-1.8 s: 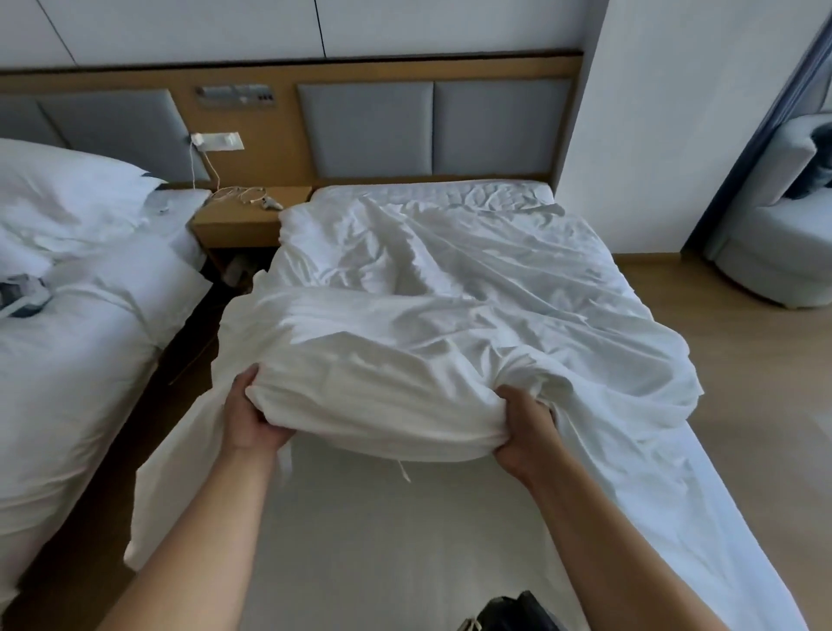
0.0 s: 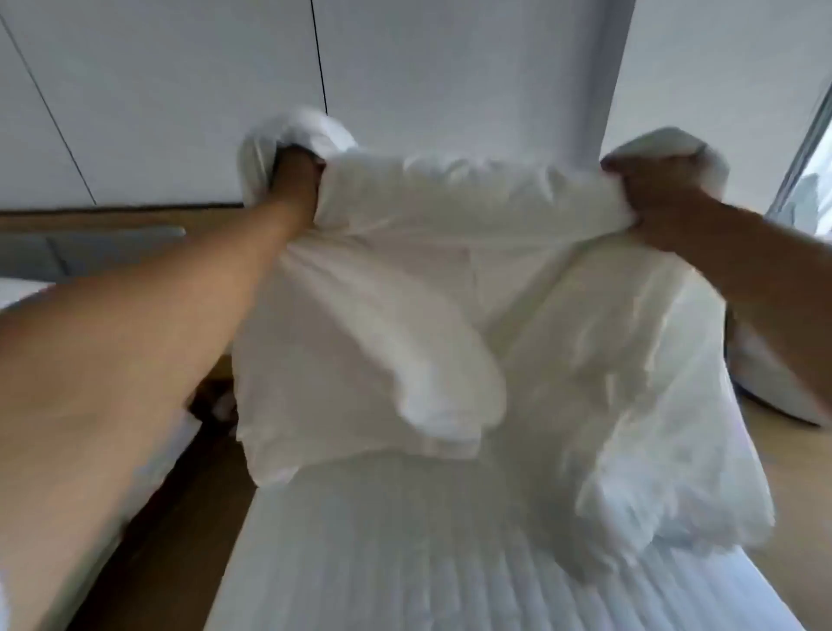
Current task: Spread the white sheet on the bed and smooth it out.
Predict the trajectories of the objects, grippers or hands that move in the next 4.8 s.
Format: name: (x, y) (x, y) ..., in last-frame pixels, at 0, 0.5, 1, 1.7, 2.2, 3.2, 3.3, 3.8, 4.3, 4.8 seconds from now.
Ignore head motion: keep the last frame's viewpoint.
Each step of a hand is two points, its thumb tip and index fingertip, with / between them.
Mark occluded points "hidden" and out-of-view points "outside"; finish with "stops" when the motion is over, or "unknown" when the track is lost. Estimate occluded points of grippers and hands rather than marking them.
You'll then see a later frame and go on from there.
white sheet (duvet in cover): hidden hidden (423, 409) outside outside outside outside outside outside outside

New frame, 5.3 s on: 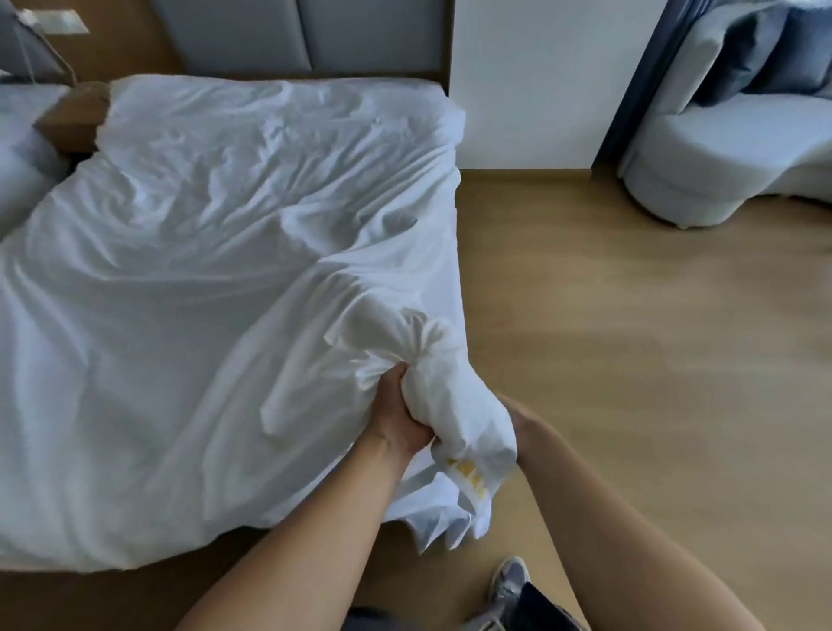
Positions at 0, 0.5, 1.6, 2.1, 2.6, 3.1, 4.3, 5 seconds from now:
white sheet (duvet in cover): (247, 299) (307, 311) (299, 246) (343, 240) (358, 225) (359, 232) (271, 350) (157, 391)
left hand: (426, 364)/(457, 360) (471, 468)/(453, 516) (402, 277)/(381, 287) (421, 278)/(427, 281) (428, 260)/(424, 255) (419, 245)/(416, 222) (263, 402)/(246, 379) (126, 511)/(144, 460)
right hand: (466, 395)/(453, 404) (544, 456)/(554, 471) (396, 329)/(426, 324) (431, 316)/(434, 314) (448, 308)/(471, 318) (464, 322)/(486, 342) (326, 409)/(372, 401) (163, 540)/(207, 492)

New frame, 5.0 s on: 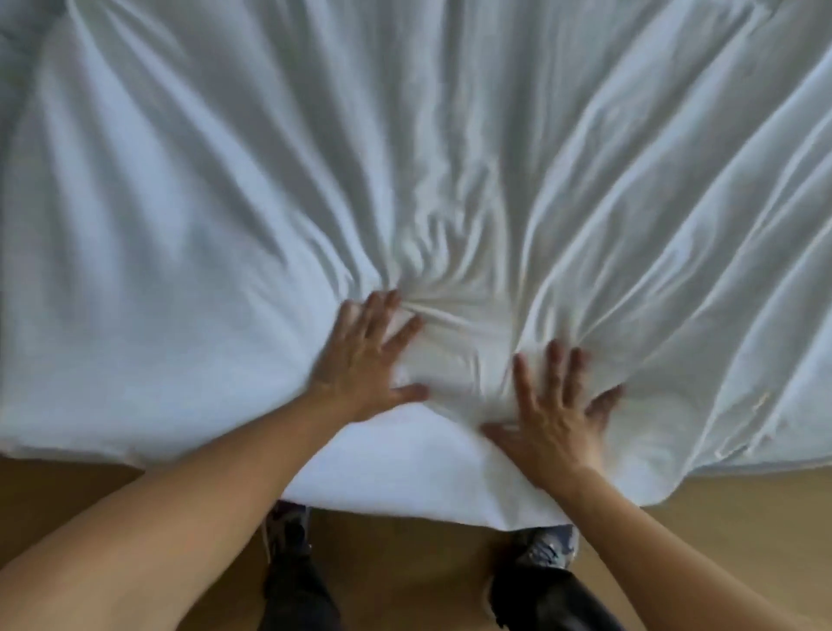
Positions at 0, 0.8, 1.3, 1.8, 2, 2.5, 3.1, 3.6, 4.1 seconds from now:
white sheet (duvet in cover): (416, 208) (189, 192) (174, 217) (167, 280) (164, 289) (126, 298) (128, 269) (184, 205) (170, 124)
left hand: (426, 388)/(413, 319) (54, 293)/(130, 298) (36, 340)/(87, 347) (50, 427)/(39, 373) (28, 424)/(68, 429) outside/(34, 461) (73, 486)/(66, 480) (48, 407)/(11, 421) (75, 235)/(62, 238)
right hand: (486, 426)/(525, 359) (170, 289)/(202, 296) (188, 266)/(227, 279) (141, 396)/(164, 353) (73, 489)/(83, 428) (109, 459)/(119, 465) (7, 453)/(60, 374) (81, 367)/(111, 295) (105, 274)/(126, 228)

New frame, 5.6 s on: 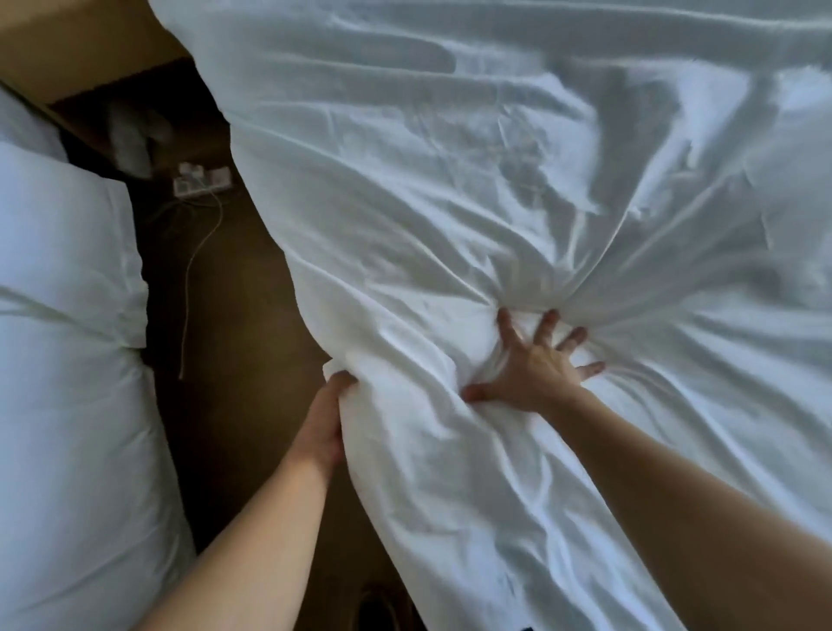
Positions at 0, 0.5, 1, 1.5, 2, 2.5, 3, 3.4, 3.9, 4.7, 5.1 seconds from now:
white sheet (duvet in cover): (559, 260) (524, 228) (451, 162) (481, 74) (423, 3) outside outside outside outside outside outside
left hand: (366, 364)/(381, 367) (326, 296)/(337, 296) (396, 222)/(383, 165) (414, 154)/(401, 100) (354, 59)/(351, 43) outside outside outside outside outside outside
right hand: (458, 392)/(505, 308) (442, 376)/(504, 305) (386, 291)/(455, 245) (384, 190)/(457, 156) (347, 112)/(401, 57) (259, 0)/outside outside outside outside outside outside

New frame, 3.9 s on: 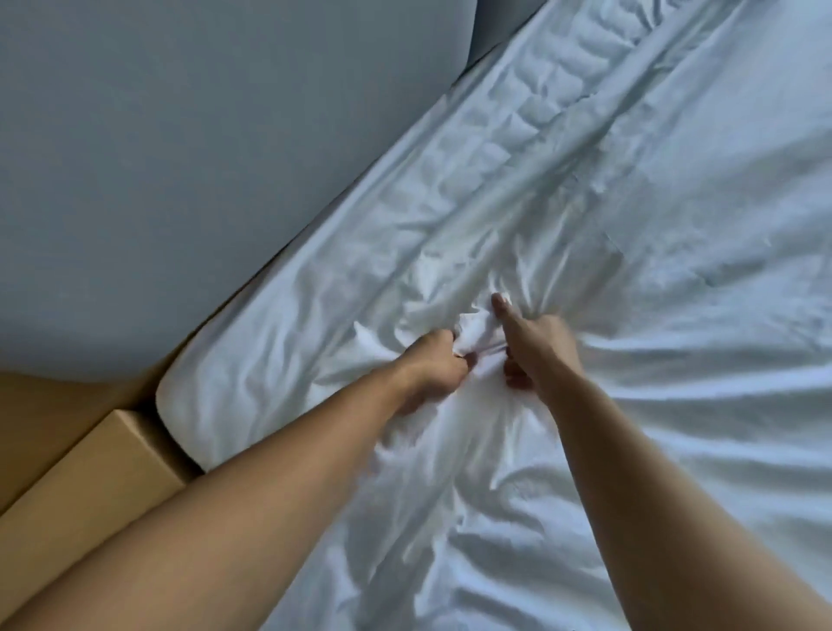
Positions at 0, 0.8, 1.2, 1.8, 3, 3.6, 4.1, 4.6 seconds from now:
white sheet (duvet in cover): (624, 364) (629, 343) (681, 373) (816, 610) outside outside outside outside
left hand: (474, 353)/(467, 351) (391, 299)/(374, 307) (429, 271)/(394, 267) outside/(691, 601) outside outside outside outside
right hand: (491, 301)/(503, 345) (425, 286)/(456, 270) (534, 379)/(607, 336) outside outside outside outside outside

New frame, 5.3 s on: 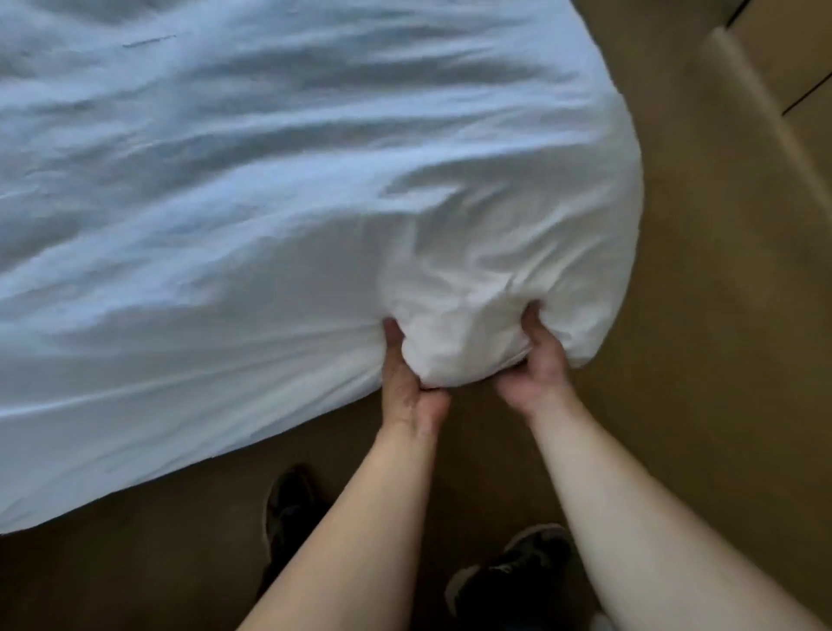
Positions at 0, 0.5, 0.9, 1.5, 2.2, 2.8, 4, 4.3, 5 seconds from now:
white sheet (duvet in cover): (306, 202) (366, 155) (387, 112) outside outside outside outside outside outside
left hand: (398, 307)/(429, 308) (508, 273)/(522, 274) (644, 153)/(652, 186) (516, 45)/(513, 51) outside outside outside outside outside
right hand: (532, 295)/(497, 298) (627, 156)/(648, 202) (555, 108)/(550, 145) (516, 30)/(508, 57) outside outside outside outside outside

